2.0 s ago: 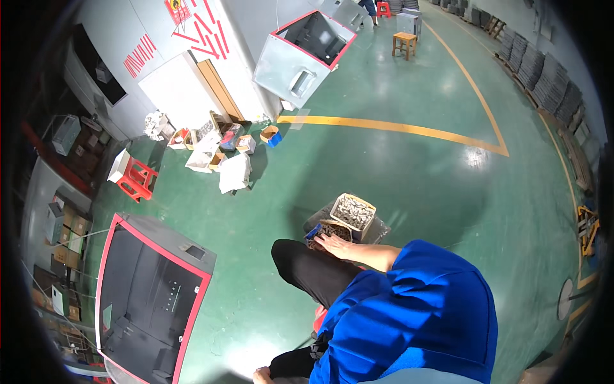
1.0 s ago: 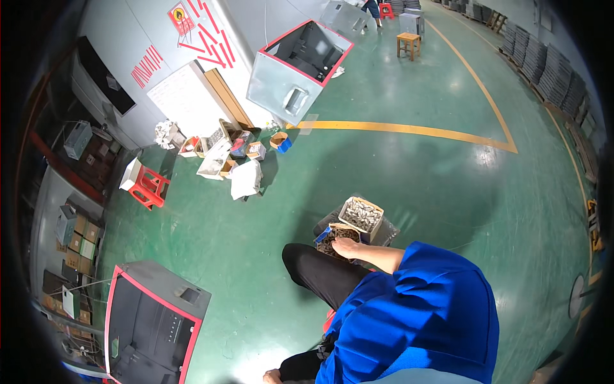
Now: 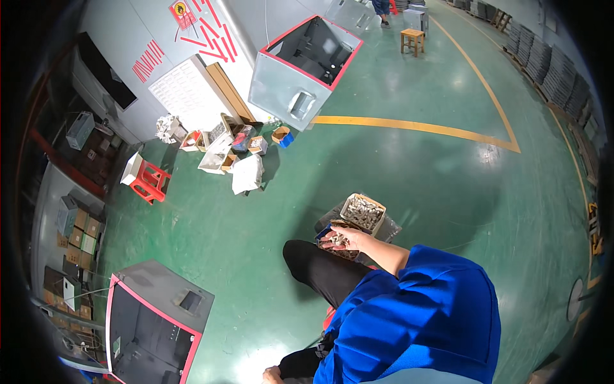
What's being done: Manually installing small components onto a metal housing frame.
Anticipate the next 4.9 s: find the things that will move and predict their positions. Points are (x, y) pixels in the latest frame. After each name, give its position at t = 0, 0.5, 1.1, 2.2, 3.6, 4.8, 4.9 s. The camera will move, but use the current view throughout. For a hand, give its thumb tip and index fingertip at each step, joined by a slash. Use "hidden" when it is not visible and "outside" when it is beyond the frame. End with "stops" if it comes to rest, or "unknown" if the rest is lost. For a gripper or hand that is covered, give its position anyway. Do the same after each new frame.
gray metal housing with red-taped rim: (305, 71) (305, 71) (305, 71) (305, 71) (250, 130) (252, 140) (257, 137)
handful of small white plugs: (339, 240) (340, 236) hidden (274, 311) (288, 333) (281, 335) (281, 335)
left hand: (274, 365)/(273, 365) (278, 371)/(278, 372) (282, 350)/(283, 353) (250, 310)/(246, 284) (268, 331)/(265, 313) (262, 336)/(259, 315) (261, 334)/(257, 314)
right hand: (332, 226)/(328, 237) (332, 224)/(333, 234) (334, 220)/(341, 229) (278, 299)/(269, 298) (194, 106)/(191, 100) (175, 131)/(179, 121) (177, 128)/(181, 117)

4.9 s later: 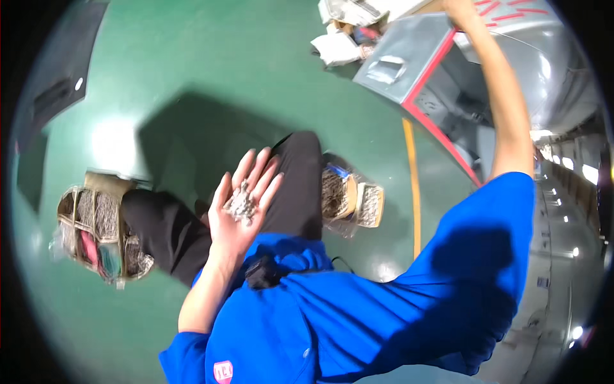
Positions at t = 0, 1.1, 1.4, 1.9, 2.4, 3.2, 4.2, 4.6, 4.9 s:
gray metal housing with red-taped rim: (432, 86) (417, 59) (417, 59) (391, 50) (394, 60) (395, 62) (365, 39) stops
handful of small white plugs: (241, 204) (231, 200) (233, 199) (223, 196) (223, 197) (217, 199) hidden hidden hidden
left hand: (224, 176)/(250, 153) (218, 169)/(236, 153) (221, 168)/(235, 163) (215, 171)/(226, 179) (216, 171)/(226, 179) (207, 175)/(218, 176) (252, 180)/(259, 202) (260, 189)/(260, 221) (258, 187)/(264, 203)
right hand: outside/(450, 5) (256, 172)/(251, 164) outside outside outside outside (285, 195)/(289, 191) (270, 206)/(273, 202) (273, 199)/(276, 196)

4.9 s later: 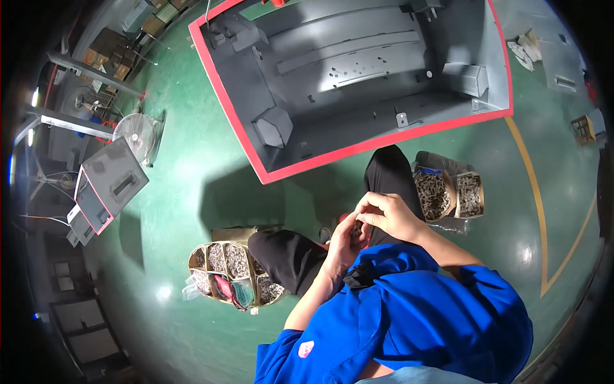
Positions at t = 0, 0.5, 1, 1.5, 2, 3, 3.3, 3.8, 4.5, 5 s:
gray metal housing with red-taped rim: (350, 82) (350, 82) (350, 82) (312, 62) (314, 68) (302, 67) (303, 72) (260, 117) stops
handful of small white plugs: hidden hidden hidden hidden hidden hidden (365, 227) hidden hidden (433, 190)
left hand: (352, 210)/(361, 221) (356, 217)/(361, 222) (351, 218)/(359, 221) (355, 216)/(362, 216) (365, 206)/(372, 218) (374, 214)/(382, 218) (360, 210)/(369, 219) (335, 204)/(345, 207) (395, 199)/(396, 184) (365, 190)/(369, 178)
right hand: (361, 217)/(363, 214) (359, 228)/(363, 223) (456, 114)/(461, 114) (442, 82)/(444, 82) (441, 106)/(446, 107) (411, 181)/(415, 173) (367, 201)/(367, 189) (355, 223)/(352, 213) (387, 186)/(368, 185) (445, 169)/(427, 157)

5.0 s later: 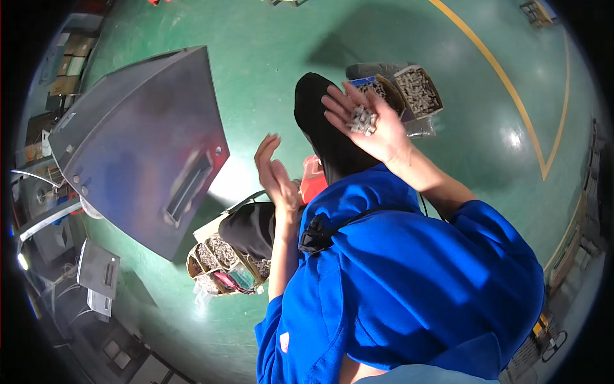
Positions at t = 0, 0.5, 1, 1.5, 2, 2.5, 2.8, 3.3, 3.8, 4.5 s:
handful of small white plugs: (362, 120) (403, 103) (400, 103) hidden hidden hidden hidden hidden hidden hidden
left hand: (273, 161)/(276, 141) (234, 220)/(235, 219) (236, 221)/(237, 222) (236, 218)/(234, 219) (234, 210)/(230, 213) (237, 210)/(233, 213) (239, 209)/(234, 211) (267, 196)/(262, 194) (298, 194)/(296, 191) (297, 192)/(297, 190)
right hand: (369, 89)/(339, 83) (424, 69)/(382, 58) (418, 78)/(384, 73) (407, 77)/(376, 80) (411, 97)/(413, 90) (401, 100)/(407, 95) (394, 99)/(402, 91) (393, 98)/(405, 88) (400, 96)/(408, 92) (409, 96)/(412, 94)

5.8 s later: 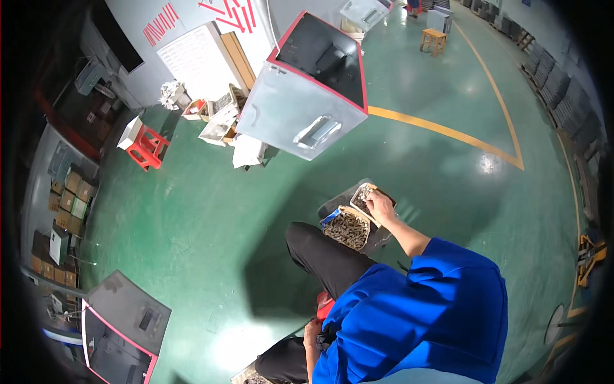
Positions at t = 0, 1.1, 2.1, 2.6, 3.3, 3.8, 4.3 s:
right hand: (370, 200)/(372, 198) (371, 198)/(374, 195) (359, 203)/(361, 202) (336, 250)/(336, 248) (345, 250)/(346, 246) (344, 248)/(343, 246) (342, 246)/(339, 244)

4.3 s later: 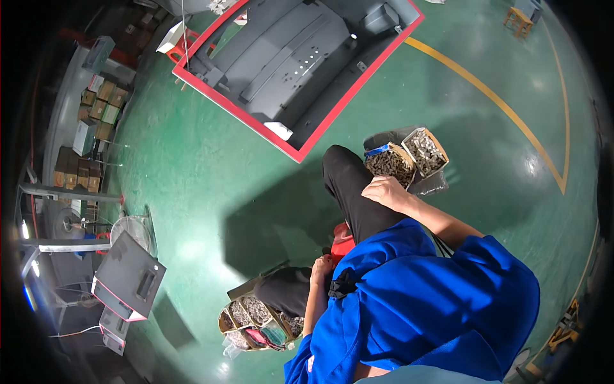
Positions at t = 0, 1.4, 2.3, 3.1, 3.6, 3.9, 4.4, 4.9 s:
left hand: (333, 257)/(331, 256) (339, 214)/(352, 217) (265, 299)/(268, 295) (261, 307)/(262, 308) (239, 291)/(239, 291) (249, 286)/(250, 284) (231, 278)/(231, 267) (234, 266)/(210, 265)
right hand: (368, 197)/(366, 194) (362, 194)/(359, 187) (395, 147)/(399, 145) (398, 151)/(397, 144) (271, 260)/(261, 257) (261, 288)/(251, 290) (220, 263)/(215, 262) (153, 231)/(151, 230)

